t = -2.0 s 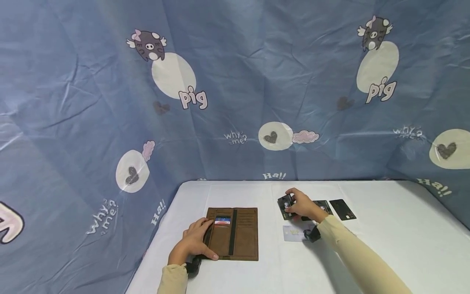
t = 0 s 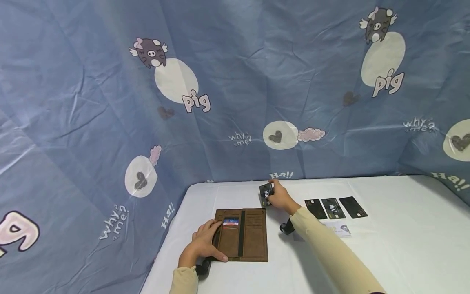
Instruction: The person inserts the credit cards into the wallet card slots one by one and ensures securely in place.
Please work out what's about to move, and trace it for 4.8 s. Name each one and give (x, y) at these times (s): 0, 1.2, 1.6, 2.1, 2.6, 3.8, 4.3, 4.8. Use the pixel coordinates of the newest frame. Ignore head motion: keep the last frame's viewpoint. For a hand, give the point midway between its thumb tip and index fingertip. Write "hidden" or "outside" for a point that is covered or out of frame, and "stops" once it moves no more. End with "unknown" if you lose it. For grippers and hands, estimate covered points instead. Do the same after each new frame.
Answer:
black VIP card: (267, 194) (238, 202) (233, 204) (231, 205) (233, 207) (231, 214) stops
right hand: (264, 189) (236, 197) (231, 200) (229, 201) (230, 203) (230, 212) (230, 211) (228, 216)

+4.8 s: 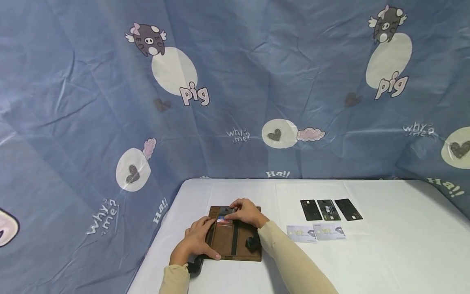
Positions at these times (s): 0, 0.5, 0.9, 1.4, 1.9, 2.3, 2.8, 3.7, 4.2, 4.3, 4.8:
black VIP card: (225, 212) (223, 212) (227, 214) (227, 215) (228, 216) (226, 219) (237, 224) stops
right hand: (223, 213) (222, 217) (222, 217) (223, 217) (222, 217) (222, 217) (230, 213) (266, 209) (281, 213) (284, 214) (290, 221)

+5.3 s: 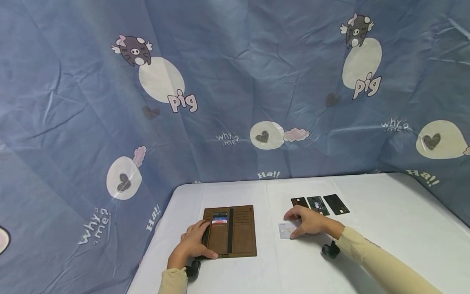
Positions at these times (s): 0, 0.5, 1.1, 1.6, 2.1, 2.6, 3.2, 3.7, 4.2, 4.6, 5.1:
pale lavender card: (289, 230) (288, 231) (287, 229) (282, 216) (274, 208) (267, 208) (263, 209) (261, 211) (257, 214) stops
brown leather wallet: (230, 231) (230, 231) (240, 231) (246, 232) stops
right hand: (283, 227) (282, 230) (279, 229) (274, 208) (269, 199) (264, 199) (259, 201) (256, 204) (253, 207) (254, 209) (255, 215)

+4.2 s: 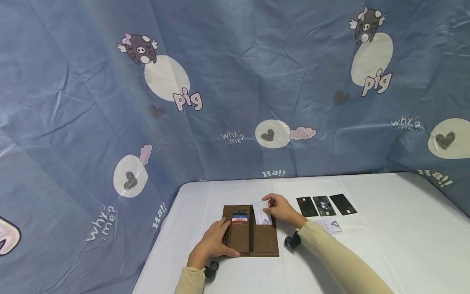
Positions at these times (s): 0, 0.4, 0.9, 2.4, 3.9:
pale lavender card: (262, 213) (262, 215) (262, 216) (262, 223) (262, 224)
right hand: (258, 206) (259, 208) (260, 214) (259, 231) (258, 232)

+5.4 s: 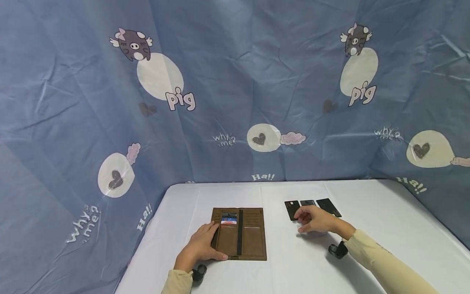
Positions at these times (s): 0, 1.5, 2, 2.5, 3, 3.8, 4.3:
pale lavender card: (308, 229) (310, 228) (309, 227) (309, 227) (307, 224) (301, 206) (293, 207)
right hand: (291, 225) (310, 227) (311, 228) (309, 228) (307, 226) (296, 202) (286, 197)

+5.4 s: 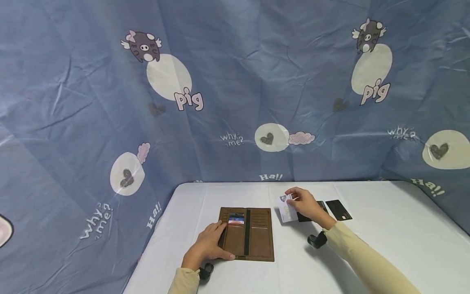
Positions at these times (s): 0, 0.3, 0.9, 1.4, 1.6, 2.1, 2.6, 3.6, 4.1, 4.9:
pale lavender card: (287, 208) (283, 208) (271, 209) (265, 212) (264, 212) (262, 213) (260, 213) (260, 216) (260, 218) (259, 221)
right hand: (282, 197) (277, 197) (266, 199) (260, 202) (259, 201) (257, 203) (256, 205) (258, 213) (258, 217) (255, 225)

